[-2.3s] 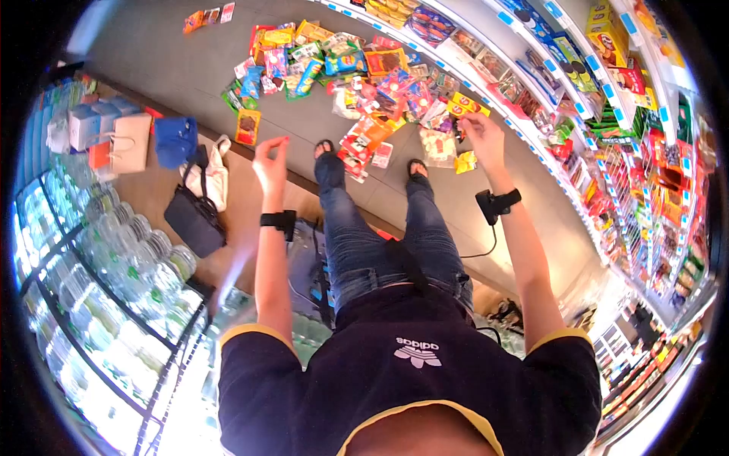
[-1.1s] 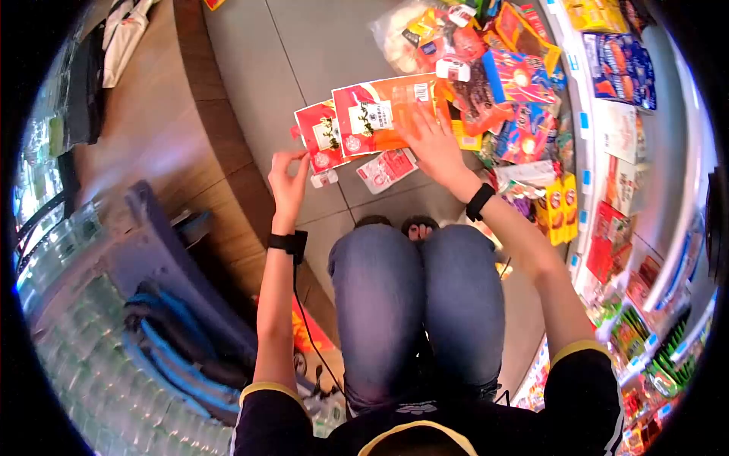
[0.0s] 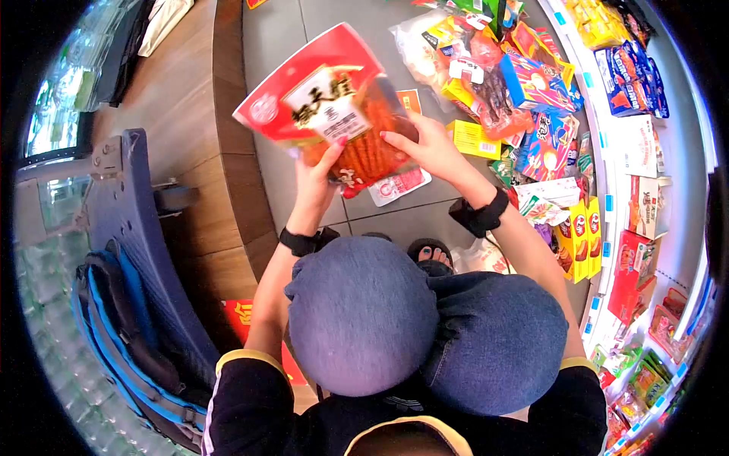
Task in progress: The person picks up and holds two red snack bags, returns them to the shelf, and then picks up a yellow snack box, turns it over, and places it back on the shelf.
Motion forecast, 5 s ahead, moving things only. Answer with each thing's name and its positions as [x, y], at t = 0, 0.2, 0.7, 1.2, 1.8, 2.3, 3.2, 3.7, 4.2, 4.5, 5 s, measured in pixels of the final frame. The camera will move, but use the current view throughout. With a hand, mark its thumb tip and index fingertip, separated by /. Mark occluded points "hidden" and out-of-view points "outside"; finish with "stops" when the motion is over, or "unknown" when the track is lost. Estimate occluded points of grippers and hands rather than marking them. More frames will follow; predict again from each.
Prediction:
red spicy-strip snack bag: [328, 112] [274, 135] [259, 144] [292, 136] [268, 161] [224, 196] [277, 147] [390, 115] [348, 114] [346, 112] hidden
red spicy-strip snack bag: [408, 103] [408, 103] [364, 120] [373, 103] [315, 127] [265, 167] [328, 122] [444, 127] [463, 114] [451, 114] hidden
small pink and white packet: [400, 186] [400, 186] [400, 186] [400, 186] [400, 186] [366, 156] [500, 135] [508, 168] [508, 168] hidden hidden
small clear snack packet with red top: [316, 155] [316, 155] [316, 155] [316, 155] [316, 155] [316, 155] [499, 160] [510, 144] [518, 131] [522, 124] hidden
left hand: [340, 144]/[327, 126] [282, 159]/[267, 149] [264, 163]/[253, 155] [286, 163]/[288, 140] [254, 178]/[269, 159] [224, 205]/[231, 187] [260, 169]/[277, 144] [367, 142]/[372, 120] [330, 140]/[331, 126] [327, 138]/[326, 130] unknown
right hand: [389, 135]/[393, 122] [394, 128]/[398, 107] [375, 133]/[359, 117] [410, 108]/[397, 104] [361, 145]/[357, 136] [362, 161]/[372, 151] [500, 136]/[510, 106] [514, 138]/[542, 120] [480, 131]/[494, 109] [470, 118]/[483, 103] unknown

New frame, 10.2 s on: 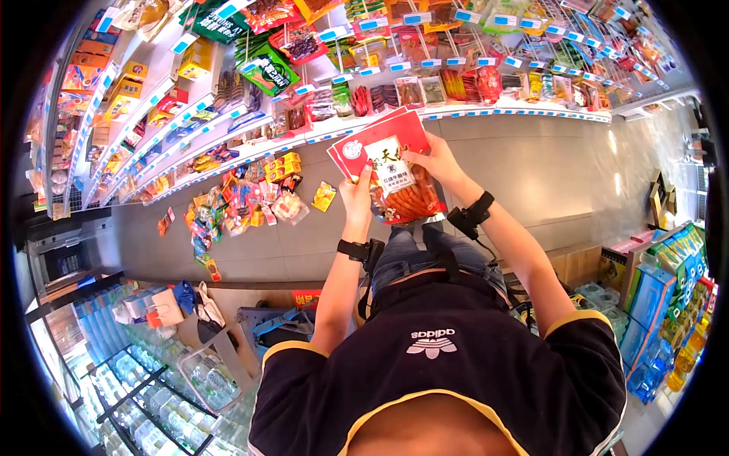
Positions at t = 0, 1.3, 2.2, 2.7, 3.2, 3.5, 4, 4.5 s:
red spicy-strip snack bag: [341, 162] [340, 162] [247, 157] [275, 147] [273, 142] [277, 136] [276, 135] [284, 129]
red spicy-strip snack bag: [391, 169] [387, 171] [276, 159] [296, 145] [295, 142] [300, 138] [297, 134] [306, 135]
left hand: [368, 168]/[372, 167] [373, 174]/[373, 171] [261, 161]/[262, 174] [287, 150]/[289, 158] [284, 145]/[288, 149] [287, 140]/[292, 143] [285, 140]/[291, 141] [294, 147]/[296, 146]
right hand: [405, 151]/[402, 142] [397, 147]/[396, 139] [278, 137]/[286, 134] [300, 129]/[306, 125] [302, 125]/[305, 123] [307, 122]/[310, 121] [306, 129]/[311, 127] [314, 135]/[320, 129]

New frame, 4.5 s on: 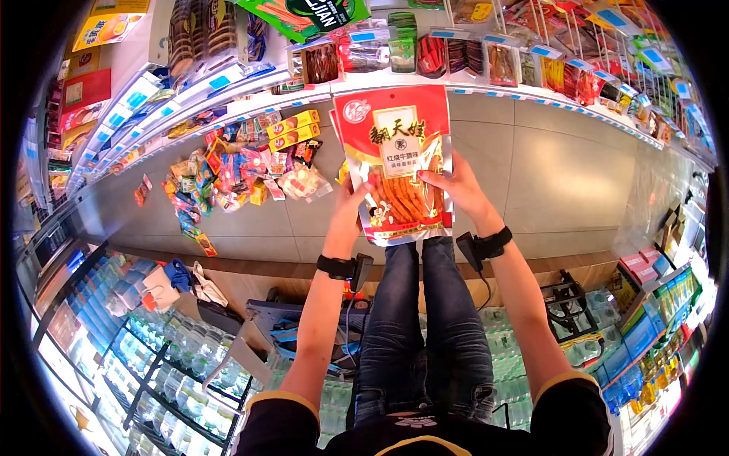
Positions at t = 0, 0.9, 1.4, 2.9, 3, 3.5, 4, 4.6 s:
red spicy-strip snack bag: [339, 131] [422, 183] [514, 253] hidden hidden hidden [662, 331] [651, 339]
red spicy-strip snack bag: [399, 163] [418, 165] [602, 295] hidden hidden hidden [701, 262] [688, 280]
left hand: [369, 183]/[366, 170] [398, 223]/[384, 189] [518, 309]/[525, 268] [707, 263]/[708, 247] unknown
right hand: [423, 175]/[426, 153] [445, 209]/[461, 146] [585, 343]/[618, 264] unknown

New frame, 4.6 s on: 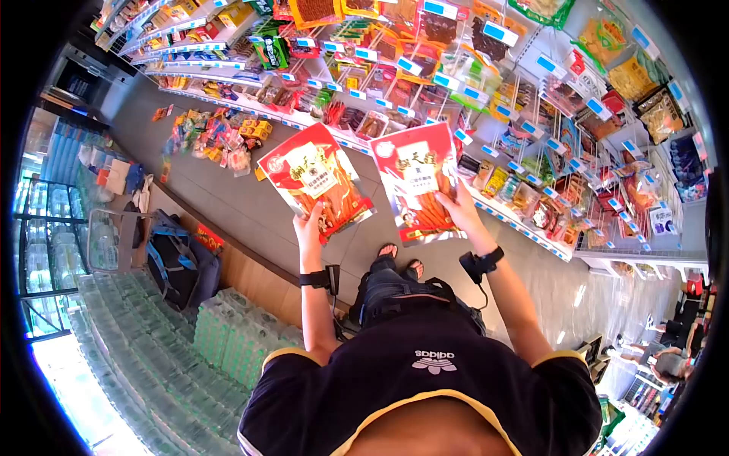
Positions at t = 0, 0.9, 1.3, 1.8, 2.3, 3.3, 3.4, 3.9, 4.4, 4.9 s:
red spicy-strip snack bag: [316, 180] [418, 179] [497, 219] [548, 229] [612, 221] [410, 323] [383, 317] [303, 267] [244, 202] [226, 159]
red spicy-strip snack bag: [419, 182] [540, 270] [569, 307] [595, 308] [632, 276] [528, 207] [501, 198] [431, 151] [334, 113] [276, 116]
left hand: [319, 203]/[316, 197] [410, 193]/[407, 186] [490, 230]/[484, 224] [547, 231]/[535, 227] [606, 226]/[602, 223] [418, 340]/[411, 332] [390, 336]/[386, 328] [308, 284]/[311, 279] [245, 219]/[246, 218] [221, 167]/[227, 170]
right hand: [436, 194]/[448, 170] [548, 280]/[548, 277] [576, 313]/[573, 309] [603, 314]/[600, 311] [638, 285]/[634, 283] [546, 207]/[538, 193] [518, 196]/[512, 182] [445, 144]/[442, 138] [343, 101]/[344, 99] [285, 104]/[292, 99]

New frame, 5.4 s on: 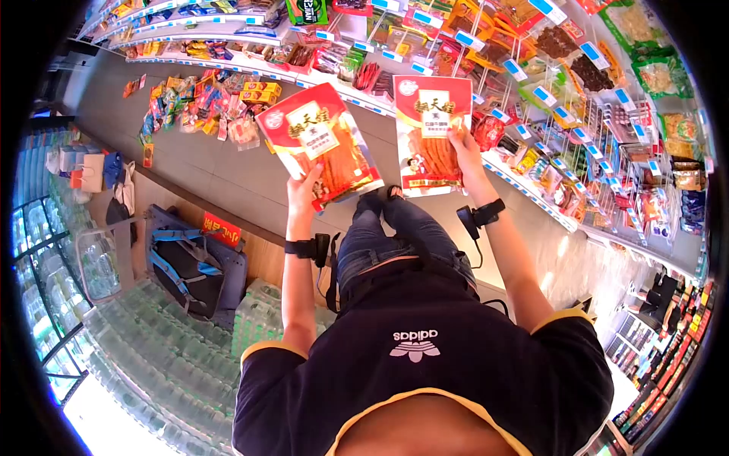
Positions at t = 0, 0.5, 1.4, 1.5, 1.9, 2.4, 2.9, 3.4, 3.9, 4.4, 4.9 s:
red spicy-strip snack bag: [319, 142] [362, 131] [362, 119] [363, 116] [371, 90] [388, 98] [389, 98] [388, 107] [397, 94] [378, 95] [364, 91]
red spicy-strip snack bag: [433, 133] [454, 141] [465, 136] [468, 134] [467, 128] [438, 116] [430, 114] [427, 115] [424, 95] [404, 98] [388, 87]
left hand: [320, 171]/[318, 164] [355, 148]/[355, 144] [358, 139]/[355, 132] [360, 136]/[356, 128] [370, 108]/[366, 105] [383, 111]/[383, 109] [383, 107]/[383, 103] [382, 116]/[383, 111] [390, 105]/[392, 99] [375, 109]/[374, 101] [362, 105]/[363, 97]
right hand: [451, 131]/[451, 123] [471, 141]/[470, 136] [474, 144]/[476, 141] [478, 141]/[481, 137] [480, 128]/[479, 125] [450, 116]/[449, 117] [440, 117]/[439, 115] [440, 117]/[437, 117] [426, 101]/[425, 99] [432, 95]/[421, 95] [431, 67]/[439, 59]

